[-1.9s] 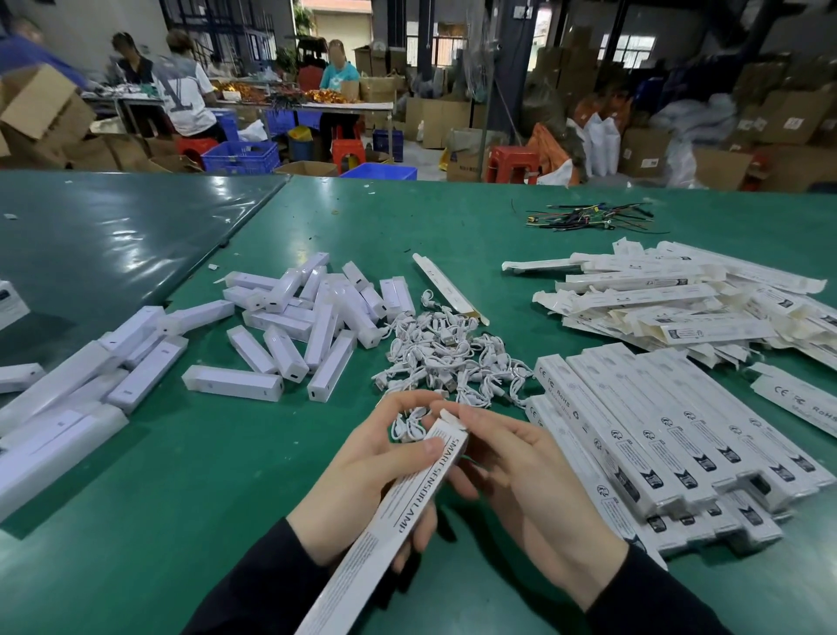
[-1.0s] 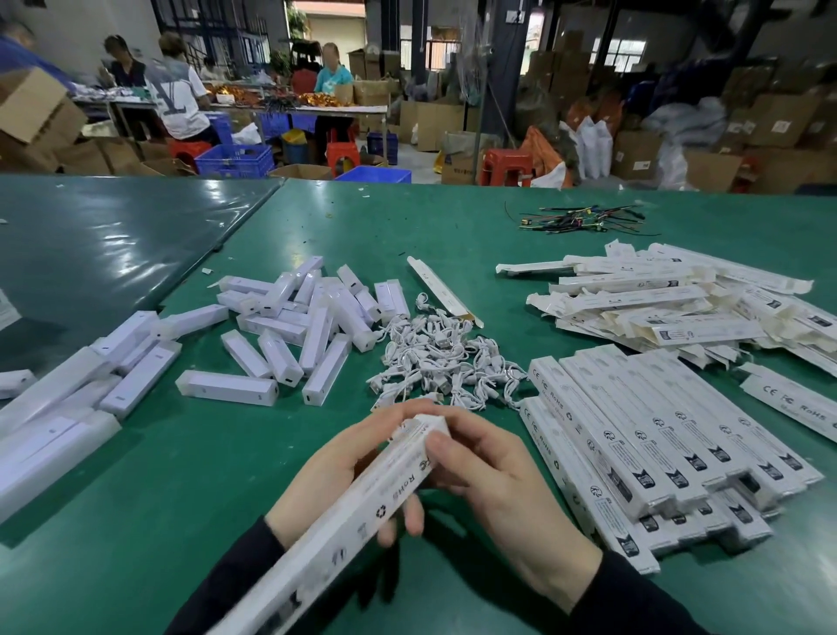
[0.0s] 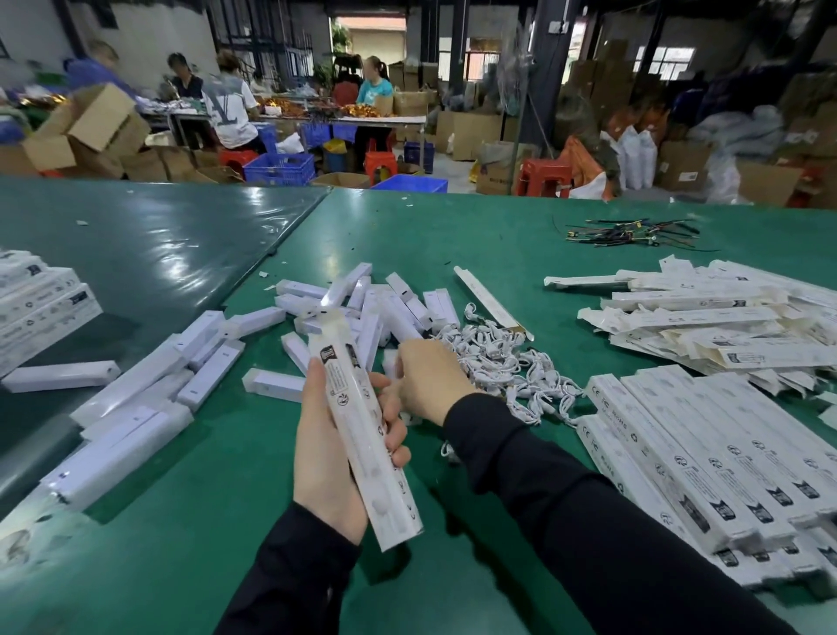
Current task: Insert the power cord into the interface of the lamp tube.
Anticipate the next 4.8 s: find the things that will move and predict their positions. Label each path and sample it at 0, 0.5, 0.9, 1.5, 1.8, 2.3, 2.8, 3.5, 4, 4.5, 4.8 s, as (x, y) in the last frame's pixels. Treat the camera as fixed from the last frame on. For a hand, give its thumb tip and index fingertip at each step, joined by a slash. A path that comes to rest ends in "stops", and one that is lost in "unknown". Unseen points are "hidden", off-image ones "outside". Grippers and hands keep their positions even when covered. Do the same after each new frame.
long white printed lamp box: (366, 439) (423, 493) (431, 503) (444, 520) (438, 527) (439, 532) (414, 471) (403, 474) (404, 470) (405, 481) (425, 505)
short white lamp tube: (391, 365) (548, 358) (579, 403) (592, 382) (602, 405) (557, 397) hidden hidden hidden hidden hidden
coiled white USB cable: (474, 439) (474, 439) (474, 439) (474, 439) (474, 439) (474, 439) (474, 439) (474, 463) (476, 461) (488, 450) (528, 410)
left hand: (318, 351)/(384, 385) (447, 389)/(472, 452) unknown
right hand: (402, 382)/(398, 374) (552, 345)/(567, 300) (567, 382)/(544, 336) (559, 388)/(561, 359) (569, 412)/(576, 396) (542, 406)/(558, 361) (541, 386)/(529, 381) (482, 455)/(485, 457) (468, 438)/(474, 450) (471, 469)/(467, 416) (521, 414)/(519, 386)

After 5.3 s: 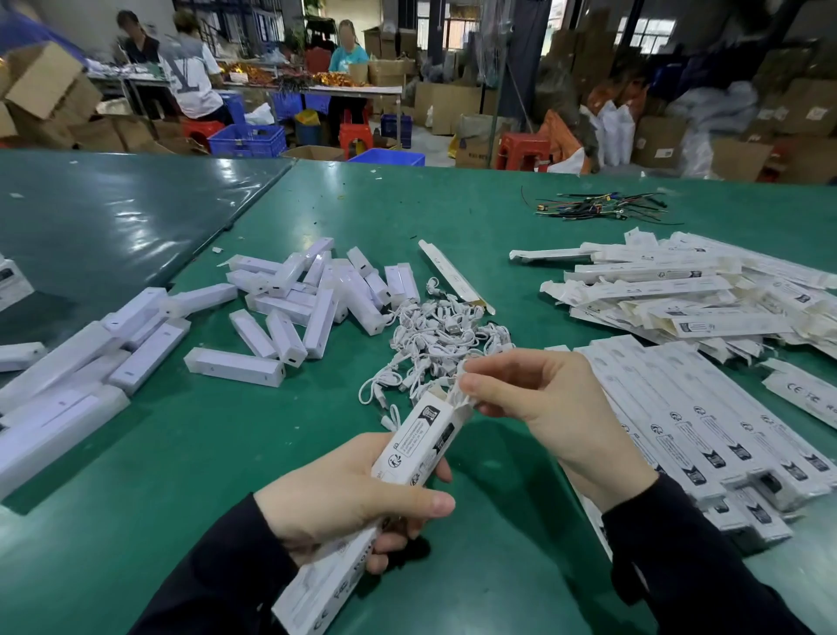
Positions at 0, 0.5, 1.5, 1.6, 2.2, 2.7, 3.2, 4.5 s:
long white printed lamp box: (370, 513) (371, 522) (369, 513) (372, 522) (383, 508) (407, 521) (413, 523) (362, 463)
left hand: (454, 509)/(449, 478) (460, 512)/(452, 481) (426, 403)/(466, 458) (431, 423)/(469, 465) (448, 420)/(448, 362) (457, 437)/(450, 419) (459, 428)/(445, 407) (334, 351)/(344, 355)
right hand: (457, 388)/(462, 376) (444, 400)/(457, 382) (442, 384)/(425, 406) (440, 391)/(423, 411) (443, 390)/(427, 386) (452, 359)/(440, 378) (446, 363)/(419, 383) (350, 490)/(368, 391)

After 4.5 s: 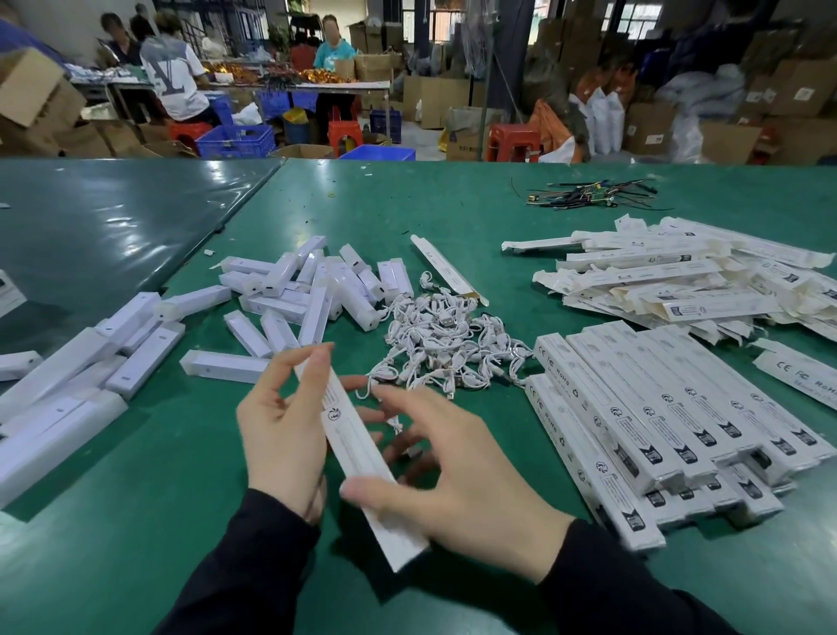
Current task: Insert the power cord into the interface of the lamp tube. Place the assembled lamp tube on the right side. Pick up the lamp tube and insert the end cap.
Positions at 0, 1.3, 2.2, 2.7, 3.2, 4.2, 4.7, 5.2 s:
long white printed lamp box: (360, 458) (785, 410) (761, 399) (748, 393) (748, 393) hidden hidden hidden
long white printed lamp box: hidden hidden hidden hidden (694, 214) (441, 196) (457, 326) (420, 415)
flattened white printed lamp box: hidden hidden hidden hidden hidden (412, 206) (375, 301) (377, 304)
flattened white printed lamp box: hidden hidden hidden hidden hidden (415, 215) (388, 380) (330, 376)
left hand: (328, 349)/(338, 352) (319, 366)/(344, 373) (261, 397)/(260, 330) (285, 386)/(254, 336) (306, 389)/(294, 344) (324, 386)/(331, 367) (320, 380)/(320, 355) (430, 405)/(410, 372)
right hand: (348, 484)/(363, 387) (774, 397)/(765, 395) (671, 300)/(678, 270) (758, 167)/(785, 102) (638, 290)/(634, 212) (426, 221)/(440, 168) (401, 280)/(420, 287) (422, 323)/(405, 323)

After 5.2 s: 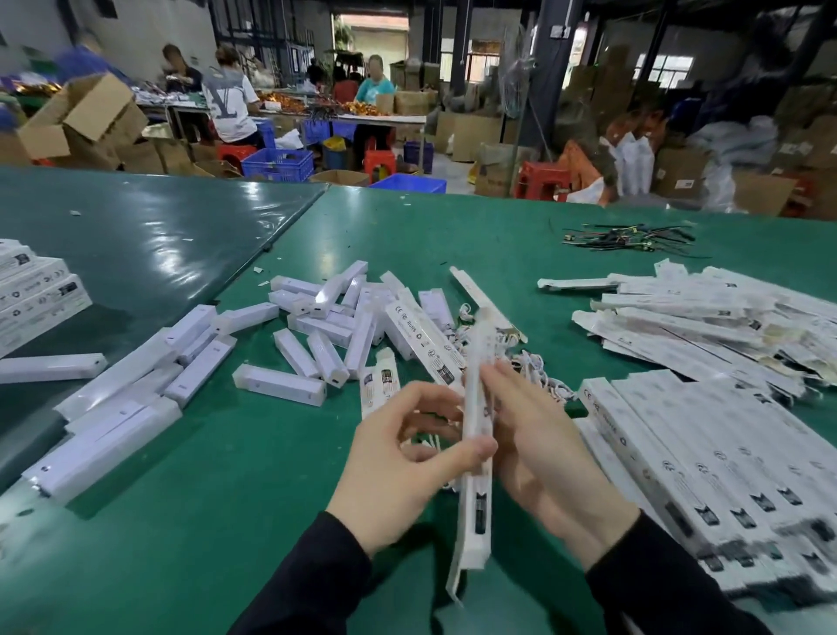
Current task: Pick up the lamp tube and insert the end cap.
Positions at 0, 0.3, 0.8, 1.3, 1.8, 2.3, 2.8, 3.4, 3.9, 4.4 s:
long white printed lamp box: (476, 452) (475, 463) (478, 490) (457, 515) (466, 516) (462, 534) (468, 539) (463, 536) (405, 529) (356, 385)
left hand: (492, 444)/(467, 407) (495, 474)/(469, 404) (511, 451)/(483, 392) (480, 453)/(471, 365) (482, 472)/(476, 374) (486, 489)/(488, 410) (489, 479)/(492, 417) (484, 470)/(474, 409) (465, 444)/(481, 398) (387, 398)/(421, 423)
right hand: (482, 359)/(462, 357) (479, 391)/(456, 367) (476, 387)/(465, 362) (459, 407)/(465, 364) (491, 379)/(478, 377) (476, 392)/(472, 397) (477, 404)/(468, 395) (478, 406)/(468, 404) (484, 423)/(449, 405) (414, 470)/(432, 440)

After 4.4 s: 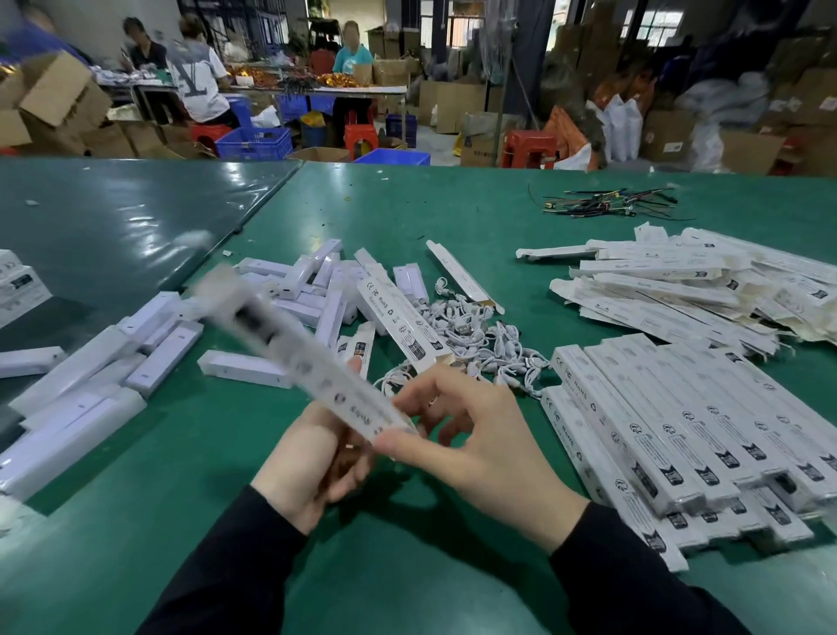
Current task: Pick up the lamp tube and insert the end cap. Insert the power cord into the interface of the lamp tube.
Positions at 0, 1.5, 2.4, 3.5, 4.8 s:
long white printed lamp box: (314, 363) (390, 429) (390, 454) (365, 510) hidden
short white lamp tube: (246, 368) (358, 373) (472, 314) (508, 345) (494, 391)
left hand: (351, 375)/(386, 398) (364, 339)/(404, 338) (440, 414)/(408, 308) (428, 490)/(475, 416) unknown
right hand: (374, 445)/(392, 414) (399, 416)/(408, 383) (494, 325)/(479, 309) (554, 289)/(534, 321) (467, 373)/(451, 320)

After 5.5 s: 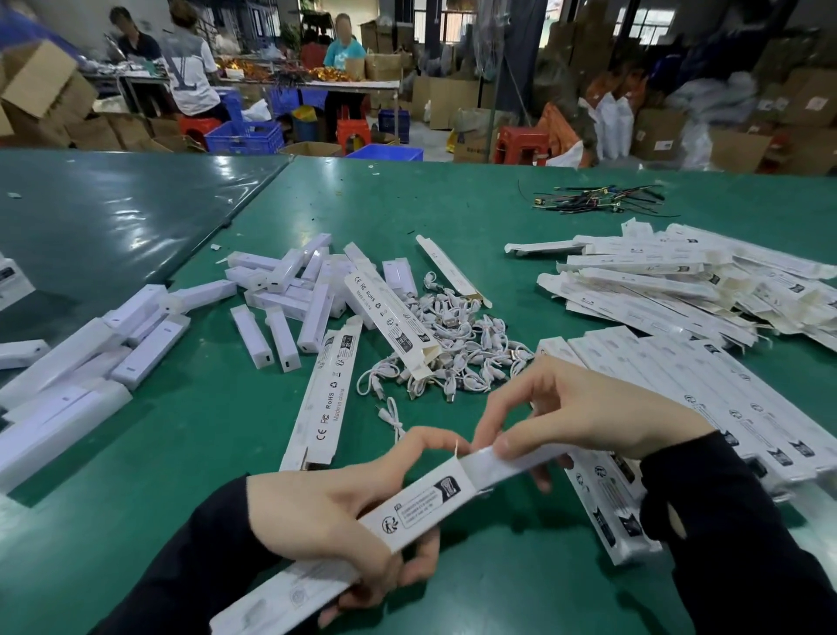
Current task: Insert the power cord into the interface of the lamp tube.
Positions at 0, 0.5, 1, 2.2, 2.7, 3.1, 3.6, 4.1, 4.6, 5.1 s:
long white printed lamp box: hidden hidden (352, 518) (311, 418) (328, 425) (332, 434) (344, 429) (348, 430) (359, 515) (361, 520)
coiled white USB cable: (392, 419) (392, 419) (392, 419) (392, 419) (391, 370) (395, 376) (411, 389) (424, 397) (447, 371) (442, 399)

